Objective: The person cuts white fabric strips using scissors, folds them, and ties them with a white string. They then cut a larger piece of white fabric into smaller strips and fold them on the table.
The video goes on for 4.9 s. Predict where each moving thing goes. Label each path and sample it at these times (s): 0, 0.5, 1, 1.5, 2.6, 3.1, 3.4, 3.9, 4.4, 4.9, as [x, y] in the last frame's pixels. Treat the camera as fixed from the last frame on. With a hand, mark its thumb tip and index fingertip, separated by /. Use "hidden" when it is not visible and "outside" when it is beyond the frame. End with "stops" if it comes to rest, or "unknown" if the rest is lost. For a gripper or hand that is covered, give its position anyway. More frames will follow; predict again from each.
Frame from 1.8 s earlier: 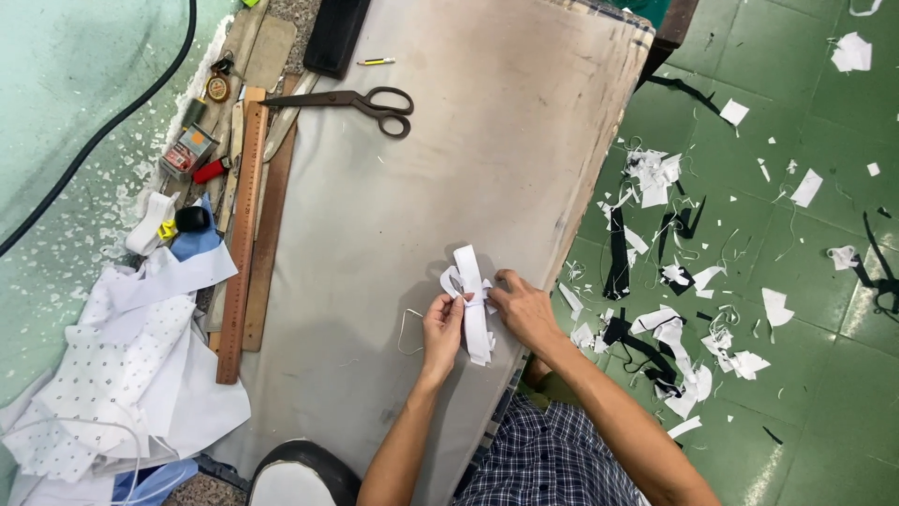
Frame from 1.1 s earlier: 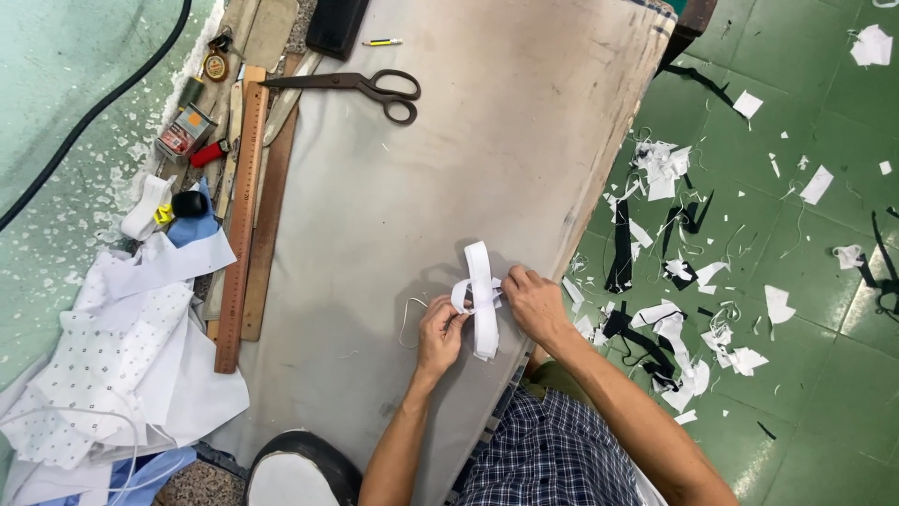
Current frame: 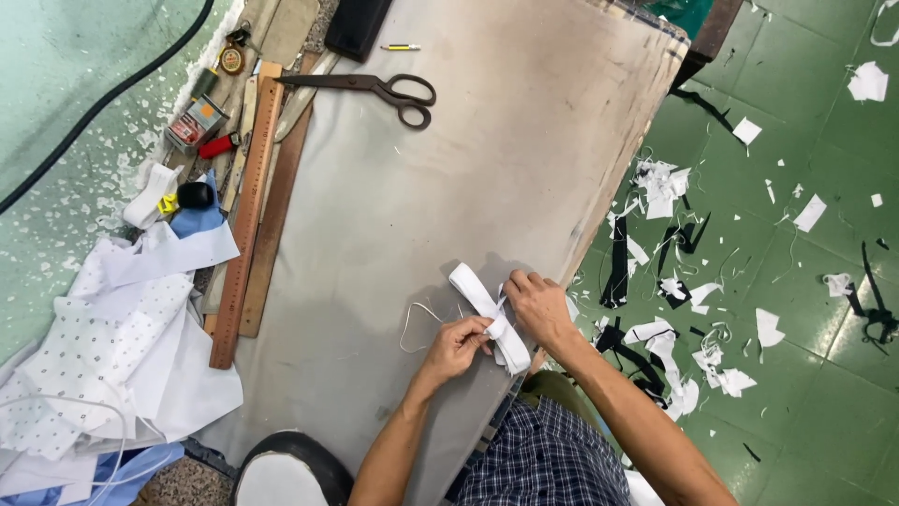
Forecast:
tied bundle of white fabric strips: [496, 325] [491, 318] [489, 308] [487, 305] [481, 296] [482, 297] [486, 297] stops
left hand: [488, 331]/[485, 342] [483, 324]/[483, 333] [491, 306]/[493, 305] [496, 311]/[498, 319] [484, 325]/[461, 305] [485, 326]/[475, 314] [487, 325]/[481, 323] [496, 324]/[492, 323] [501, 328]/[494, 324] [494, 345]/[492, 345]
right hand: [512, 290]/[513, 293] [516, 287]/[516, 290] [514, 337]/[514, 327] [506, 314]/[498, 286] [492, 319]/[487, 313] [493, 320]/[489, 314] [488, 314]/[495, 325] [489, 311]/[498, 322] [492, 318]/[498, 323] [499, 296]/[497, 291]

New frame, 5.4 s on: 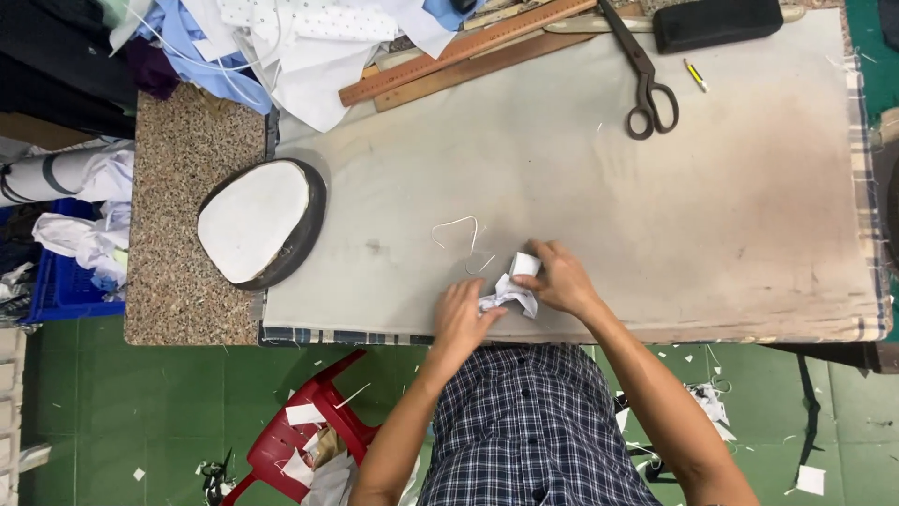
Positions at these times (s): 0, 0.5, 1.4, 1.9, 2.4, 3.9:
tied bundle of white fabric strips: [511, 290] [500, 263] [469, 117] outside stops
left hand: [505, 312]/[484, 284] [502, 282]/[494, 288] [430, 85]/[432, 79] [442, 130]/[430, 94] [401, 212]/[378, 184] [332, 258]/[296, 241]
right hand: [516, 277]/[530, 246] [497, 240]/[505, 231] [492, 80]/[498, 91] [477, 68]/[494, 41] [473, 294]/[476, 293] [364, 221]/[362, 214]

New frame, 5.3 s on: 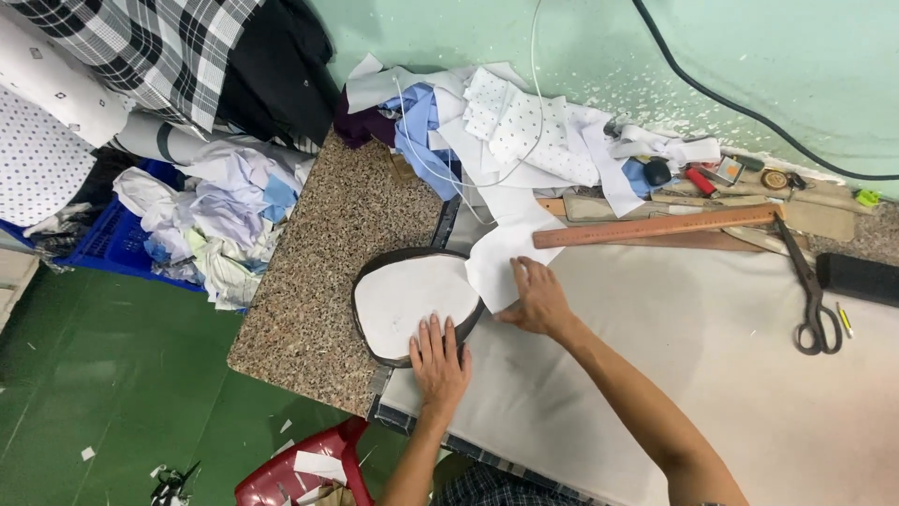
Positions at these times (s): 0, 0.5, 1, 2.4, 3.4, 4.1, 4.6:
L-shaped white fabric piece: [508, 253] [564, 292] [796, 461] [694, 384] [643, 336] [679, 294] [679, 294]
notched rectangular white fabric piece: hidden hidden hidden hidden [801, 238] outside [776, 463]
left hand: [464, 342]/[450, 317] [461, 346]/[446, 318] [688, 450]/[674, 409] [555, 342]/[545, 311] [564, 341]/[556, 305] [651, 391]/[640, 368] [638, 442]/[620, 408]
right hand: [498, 313]/[514, 262] [599, 337]/[593, 335] [874, 449]/outside [676, 393]/[694, 367] [873, 317]/[852, 283] outside [761, 445]/[759, 424]

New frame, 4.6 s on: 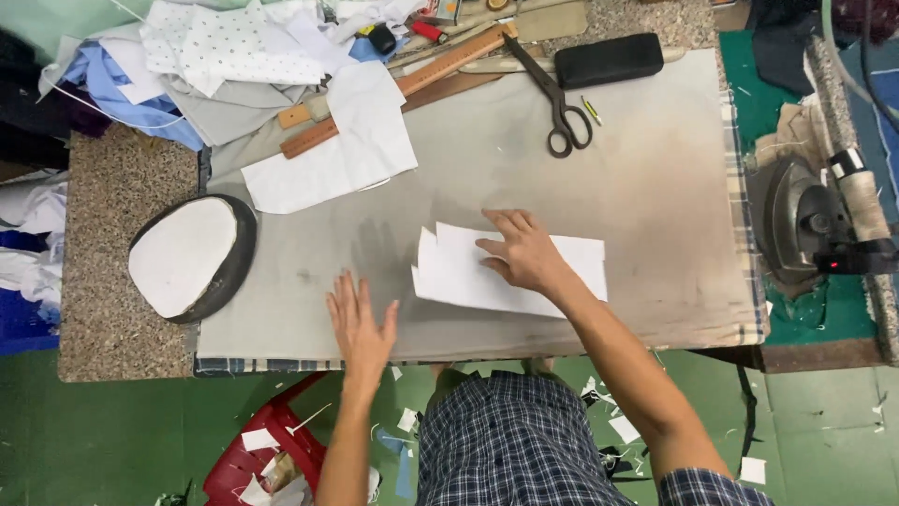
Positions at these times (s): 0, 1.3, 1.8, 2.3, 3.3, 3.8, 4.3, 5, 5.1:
notched rectangular white fabric piece: [506, 273] [476, 277] [476, 277] [475, 277] [474, 286] [476, 284] [476, 284] [482, 288] [481, 294]
left hand: [395, 304]/[366, 280] [337, 339]/[301, 334] [424, 403]/[392, 395] [445, 325]/[429, 307] [498, 327]/[487, 294] [338, 306]/[300, 296] [459, 289]/[440, 258] [436, 281]/[419, 238] [434, 284]/[419, 241]
right hand: [484, 262]/[481, 244] [579, 260]/[583, 243] [567, 146]/[560, 119] [526, 269]/[527, 219] [563, 289]/[552, 270] [519, 281]/[519, 257] [546, 295]/[550, 267] [511, 278]/[510, 232] [513, 286]/[515, 242]

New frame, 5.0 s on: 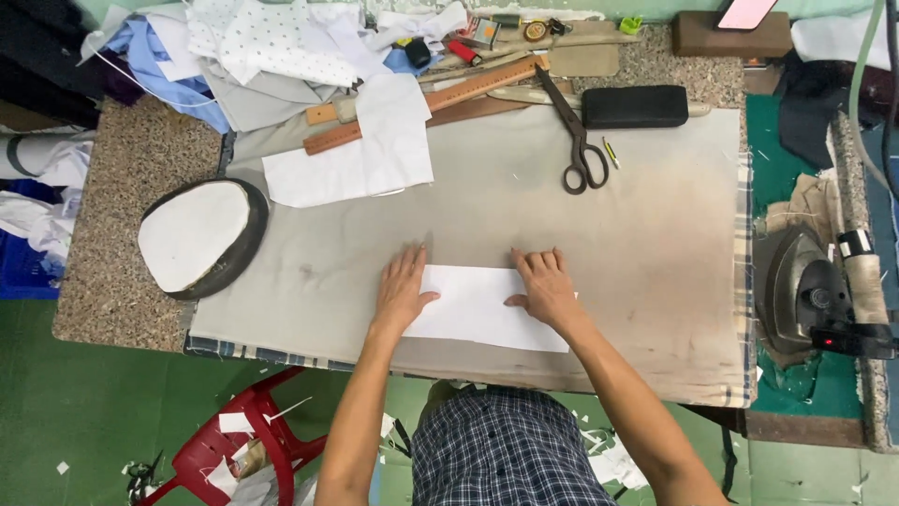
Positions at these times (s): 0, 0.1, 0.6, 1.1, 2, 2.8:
L-shaped white fabric piece: [368, 155] [368, 155] [368, 155] [368, 155] [368, 155] [317, 150]
notched rectangular white fabric piece: [480, 306] [478, 312] [480, 263] [464, 291] stops
short yellow pencil: [611, 152] [611, 152] [611, 152] [611, 152] [617, 151] [454, 95]
left hand: [436, 293]/[425, 249] [434, 295]/[425, 251] [389, 295]/[405, 283] [383, 279]/[361, 255] [412, 201]/[399, 179] [373, 183]/[344, 164]
right hand: [510, 301]/[516, 256] [511, 309]/[520, 266] [517, 314]/[513, 309] [405, 183]/[416, 156] [625, 177]/[624, 162] [445, 121]/[450, 109]

